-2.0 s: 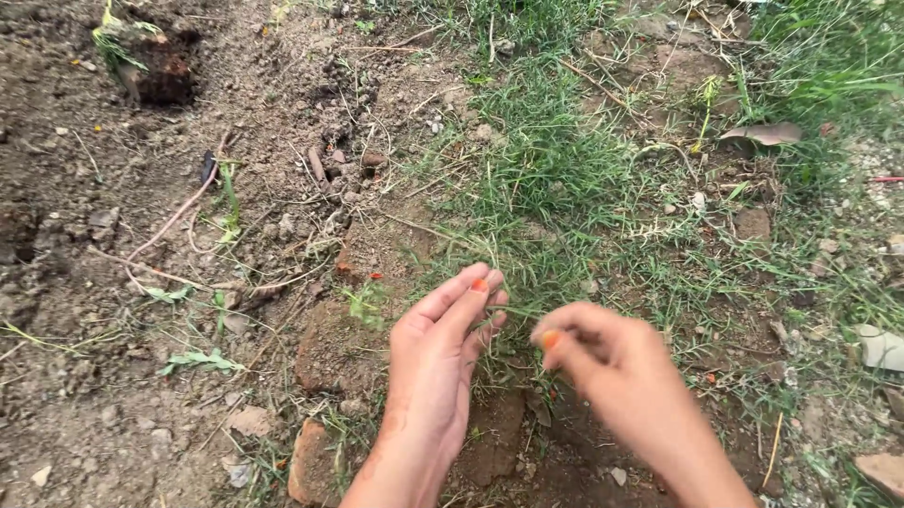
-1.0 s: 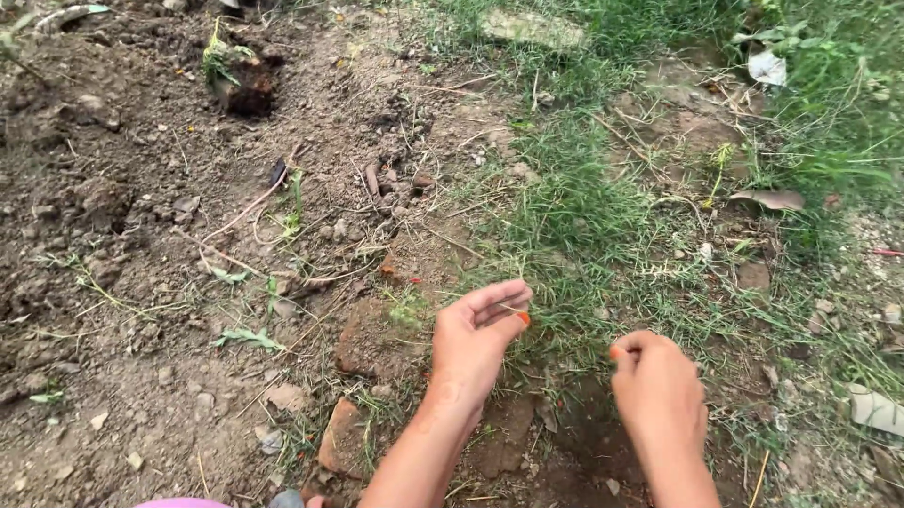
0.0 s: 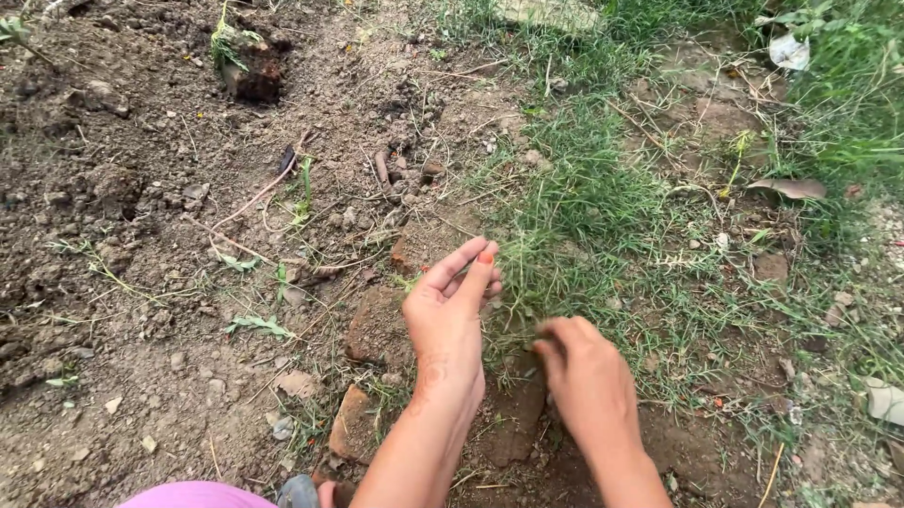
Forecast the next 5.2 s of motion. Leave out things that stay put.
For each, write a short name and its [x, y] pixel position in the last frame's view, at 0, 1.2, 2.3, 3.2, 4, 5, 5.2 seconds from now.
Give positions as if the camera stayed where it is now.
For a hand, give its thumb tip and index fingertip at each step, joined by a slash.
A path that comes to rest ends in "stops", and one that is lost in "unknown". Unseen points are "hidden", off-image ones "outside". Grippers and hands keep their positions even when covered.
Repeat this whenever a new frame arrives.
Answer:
bunch of pulled grass strands: [506, 260] [502, 253] [491, 244] stops
left hand: [484, 255]/[480, 239] [482, 253]/[476, 235] [464, 244]/[458, 225] [466, 246]/[458, 227] [468, 249]/[460, 230] stops
right hand: [536, 346]/[539, 325] [498, 373]/[503, 314] [476, 367]/[471, 350] [644, 325]/[684, 275] [691, 283]/[699, 269] [602, 322]/[598, 324] [607, 322]/[605, 327]

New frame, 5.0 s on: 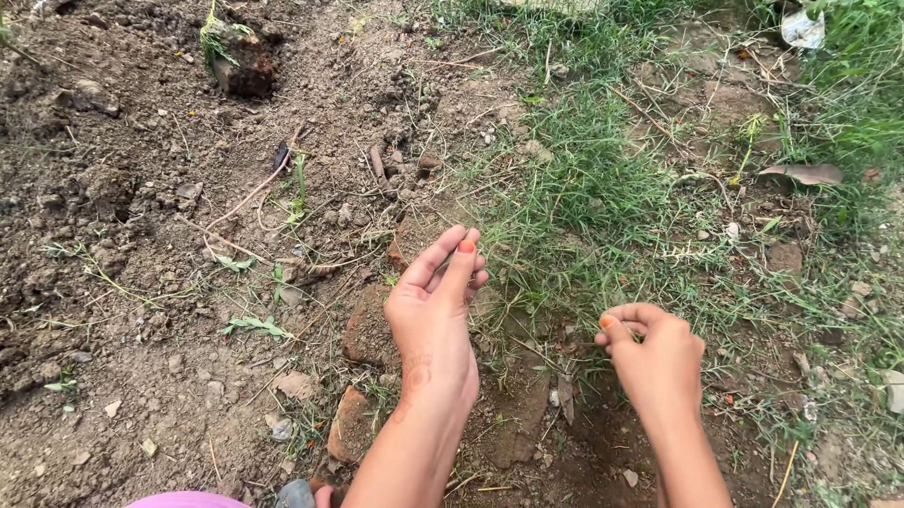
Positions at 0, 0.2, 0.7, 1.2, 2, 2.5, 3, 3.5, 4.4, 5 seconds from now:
bunch of pulled grass strands: [487, 243] [487, 243] [488, 242] [494, 246] [502, 251] [540, 273] [539, 276] [538, 278] [531, 269] [526, 269]
left hand: [468, 250]/[460, 229] [471, 252]/[461, 229] [468, 247]/[462, 228] [474, 251]/[468, 231] [484, 254]/[478, 234] [527, 278]/[528, 253] [529, 281]/[529, 256] [524, 276]/[532, 256] [514, 262]/[540, 260] [509, 261]/[536, 258]
right hand: [609, 320]/[606, 322] [615, 320]/[612, 324] [644, 316]/[633, 308] [646, 353]/[679, 328] [633, 331]/[635, 318] [589, 332]/[606, 341] [593, 341]/[605, 350] [575, 356]/[581, 364] [615, 364]/[627, 384] [614, 401]/[650, 419]

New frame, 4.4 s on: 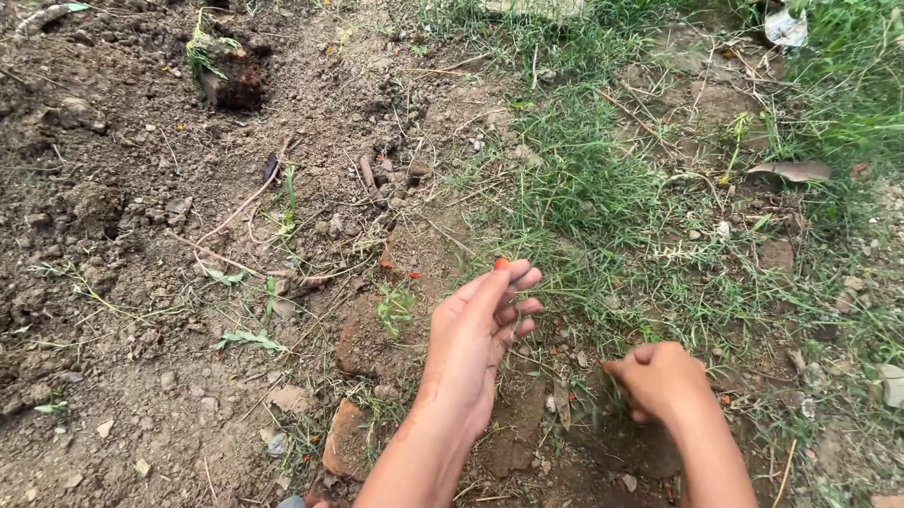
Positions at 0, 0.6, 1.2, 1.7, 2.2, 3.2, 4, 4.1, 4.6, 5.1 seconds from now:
bunch of pulled grass strands: [520, 277] [515, 276] [514, 276] [516, 279] [517, 281] [542, 287] [535, 292] [538, 294] [548, 301] [529, 315]
small green grass tuft: hidden hidden hidden hidden hidden [725, 369] [714, 374] [684, 347] [607, 340] [569, 360]
left hand: [503, 270]/[528, 268] [498, 270]/[525, 266] [494, 269]/[521, 265] [496, 271]/[525, 267] [497, 277]/[522, 270] [517, 278]/[538, 274] [509, 281]/[534, 277] [509, 281]/[534, 277] [554, 310]/[561, 296] [562, 371]/[566, 350]
right hand: [609, 367]/[621, 387] [609, 404]/[645, 421] [659, 357]/[696, 387] [675, 367]/[684, 393] [704, 398]/[720, 390] [748, 363]/[753, 350] [739, 375]/[730, 375] [701, 360]/[695, 349] [621, 374]/[620, 365] [594, 367]/[590, 358]

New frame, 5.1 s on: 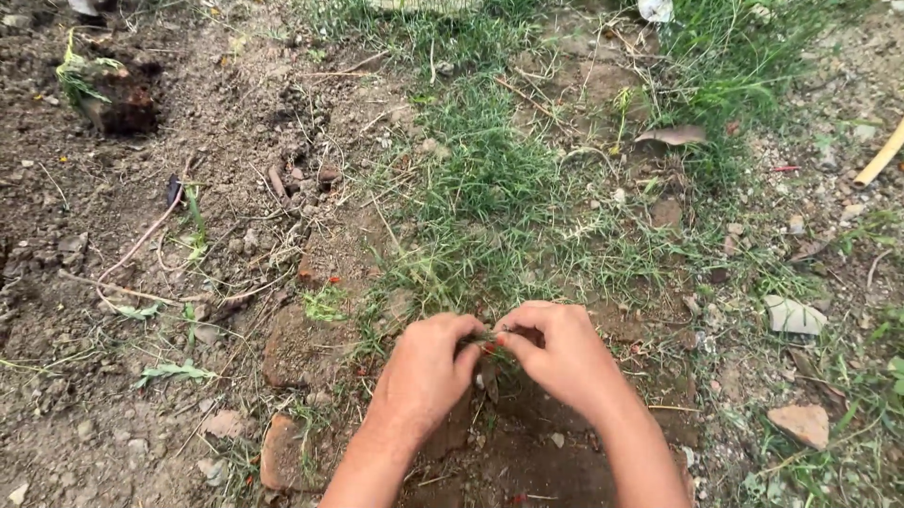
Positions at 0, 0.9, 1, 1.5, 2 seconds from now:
left hand: [476, 346]/[478, 327] [453, 319]/[441, 271] [454, 319]/[443, 273] [452, 322]/[445, 278] [458, 328]/[459, 301]
right hand: [504, 337]/[502, 331] [553, 328]/[570, 341] [556, 323]/[565, 336] [530, 308]/[545, 278] [521, 302]/[523, 299]

